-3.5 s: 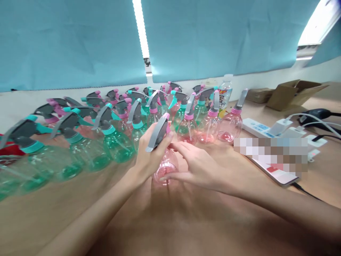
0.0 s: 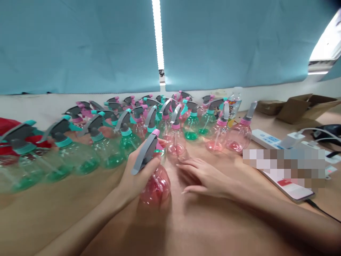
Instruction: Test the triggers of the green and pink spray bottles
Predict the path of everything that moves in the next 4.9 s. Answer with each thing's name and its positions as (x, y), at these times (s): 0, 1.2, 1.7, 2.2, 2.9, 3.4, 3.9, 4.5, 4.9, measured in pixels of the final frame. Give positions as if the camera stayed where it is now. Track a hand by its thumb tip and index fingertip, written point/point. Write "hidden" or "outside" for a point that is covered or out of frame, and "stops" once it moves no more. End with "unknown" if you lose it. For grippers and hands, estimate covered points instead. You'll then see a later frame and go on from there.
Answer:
pink spray bottle with grey trigger head: (154, 174) (162, 163) stops
left hand: (158, 157)/(165, 144) (168, 153)/(175, 141) (168, 153)/(172, 142) (170, 152)/(174, 138) (172, 153)/(176, 140) (167, 153)/(172, 148) (168, 154)/(174, 144) (169, 152)/(176, 139) (169, 152)/(173, 137)
right hand: (183, 197)/(176, 167) (191, 182)/(183, 167) stops

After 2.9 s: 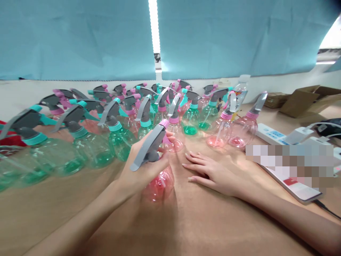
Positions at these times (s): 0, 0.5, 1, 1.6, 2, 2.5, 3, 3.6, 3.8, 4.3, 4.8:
left hand: (169, 153)/(174, 137) (163, 153)/(169, 147) (165, 154)/(171, 142) (165, 152)/(173, 136) (165, 152)/(170, 133) (165, 152)/(170, 134) (164, 151)/(170, 137) (165, 152)/(167, 148) (165, 152)/(166, 151) (166, 151)/(167, 144) (170, 149)/(174, 139)

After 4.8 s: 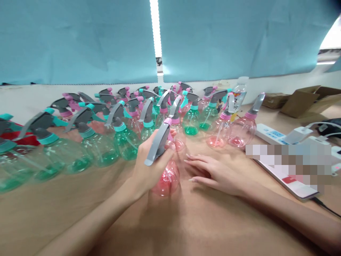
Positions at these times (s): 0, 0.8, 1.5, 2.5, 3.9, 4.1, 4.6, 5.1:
pink spray bottle with grey trigger head: (165, 164) (216, 143) (199, 128) stops
pink spray bottle with grey trigger head: (222, 124) (222, 124) (222, 124) (220, 123) (170, 168) (161, 171) stops
left hand: (171, 147)/(175, 138) (232, 132)/(224, 120) (186, 169)/(188, 160) (200, 174)/(204, 167) (180, 153)/(181, 142) (168, 158)/(164, 154) (163, 161)/(162, 160) (165, 162)/(164, 157)
right hand: (191, 180)/(184, 164) (207, 156)/(212, 143) (194, 136)/(202, 125) (223, 122)/(233, 111) (172, 188)/(173, 163) (178, 193)/(171, 161) (184, 198)/(176, 168) (184, 197)/(176, 168)

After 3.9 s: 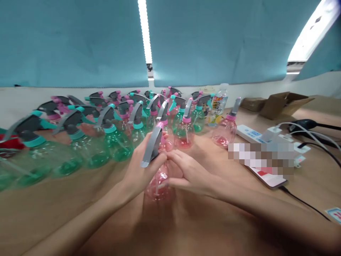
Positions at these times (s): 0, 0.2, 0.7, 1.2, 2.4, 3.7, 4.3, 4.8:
pink spray bottle with grey trigger head: (157, 167) (148, 170) (148, 172) (148, 171) (150, 170) stops
left hand: (165, 152)/(166, 142) (154, 156)/(150, 153) (149, 159)/(147, 158) (151, 160)/(150, 155) (163, 158)/(163, 136) (157, 162)/(162, 144) (156, 163)/(164, 143) unknown
right hand: (157, 183)/(160, 162) (164, 190)/(160, 161) (172, 196)/(166, 168) (172, 195)/(165, 168) unknown

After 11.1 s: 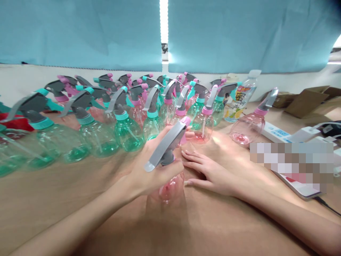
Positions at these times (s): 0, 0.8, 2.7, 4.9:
pink spray bottle with grey trigger head: (168, 167) (169, 166) (177, 169) hidden
left hand: (176, 163)/(186, 143) (178, 159)/(189, 134) (189, 158)/(190, 143) (224, 151)/(221, 151)
right hand: (187, 187)/(179, 161) (187, 187)/(179, 161) (194, 199)/(181, 160) unknown

